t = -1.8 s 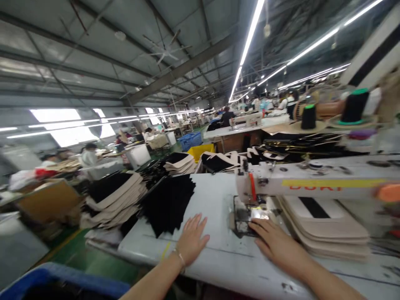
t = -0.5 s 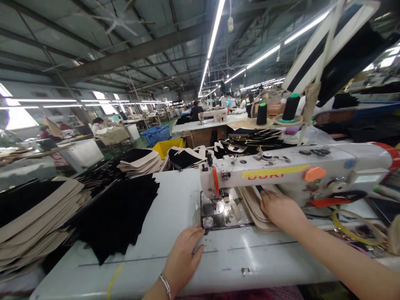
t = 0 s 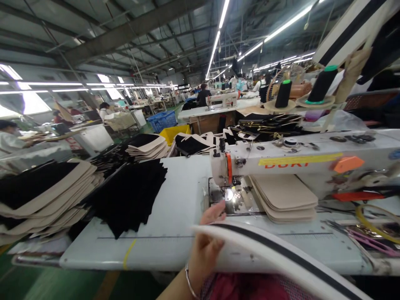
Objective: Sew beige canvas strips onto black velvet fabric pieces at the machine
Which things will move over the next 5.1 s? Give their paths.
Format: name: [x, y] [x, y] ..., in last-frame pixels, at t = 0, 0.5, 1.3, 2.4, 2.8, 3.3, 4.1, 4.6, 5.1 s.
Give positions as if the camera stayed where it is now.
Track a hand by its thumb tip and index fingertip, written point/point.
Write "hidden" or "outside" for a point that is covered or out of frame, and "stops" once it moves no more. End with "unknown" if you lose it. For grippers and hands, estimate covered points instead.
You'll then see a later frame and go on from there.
beige canvas panel: [257, 219] [236, 254] [232, 244] [242, 249] [243, 249] [243, 245] [245, 247] [243, 245] [240, 236]
black velvet piece with zipper: [126, 196] [126, 196] [126, 196] [200, 254] [205, 252] [208, 247] [209, 247] [210, 244] [208, 233]

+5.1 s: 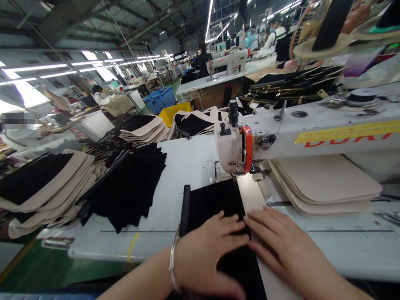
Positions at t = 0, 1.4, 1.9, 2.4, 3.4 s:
beige canvas panel: [260, 238] [260, 223] [253, 199] [247, 184] [244, 177]
black velvet piece with zipper: [217, 229] [213, 212] [210, 188] [208, 172] [204, 158]
left hand: [239, 264]/[250, 235] [251, 269]/[254, 244] [241, 238]/[249, 233] [234, 204]/[241, 202] [228, 185]/[235, 184]

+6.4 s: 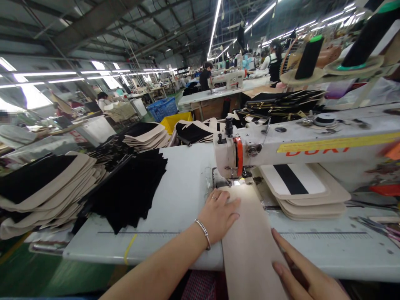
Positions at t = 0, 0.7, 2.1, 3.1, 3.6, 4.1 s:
beige canvas panel: [251, 246] [245, 239] [246, 244] [256, 250] [259, 248] [258, 244]
black velvet piece with zipper: [128, 189] [128, 189] [190, 237] [212, 246] [217, 245] [218, 244]
left hand: [240, 217]/[243, 201] [234, 209]/[238, 196] [204, 190]/[200, 187] [223, 190]/[224, 191] [227, 192]/[230, 192] [229, 198]/[233, 193]
right hand: [277, 262]/[274, 233] [267, 243]/[263, 223] [239, 209]/[231, 196] [237, 213]/[233, 194] stops

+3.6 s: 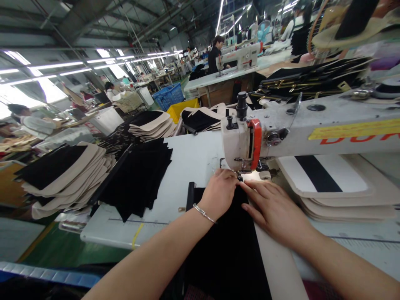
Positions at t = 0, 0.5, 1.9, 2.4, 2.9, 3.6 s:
beige canvas panel: [274, 252] [273, 248] [268, 235] [266, 230] [261, 205] [256, 189]
black velvet piece with zipper: [224, 242] [225, 240] [219, 231] [218, 226] [216, 198] [214, 174]
left hand: [235, 185]/[240, 185] [238, 192]/[243, 186] outside/[253, 296] [247, 241]/[255, 217] [246, 258]/[256, 247] [238, 215]/[248, 212]
right hand: [246, 206]/[241, 185] [246, 207]/[243, 186] outside/[265, 292] unknown

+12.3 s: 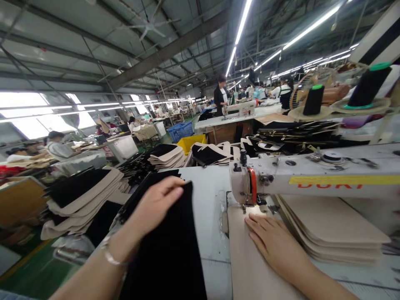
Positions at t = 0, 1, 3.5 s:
beige canvas panel: [259, 260] [281, 282] [268, 254]
black velvet piece with zipper: [166, 246] [231, 277] [225, 246]
left hand: [182, 190]/[186, 188] [238, 212]/[240, 213] [249, 259]/[256, 245]

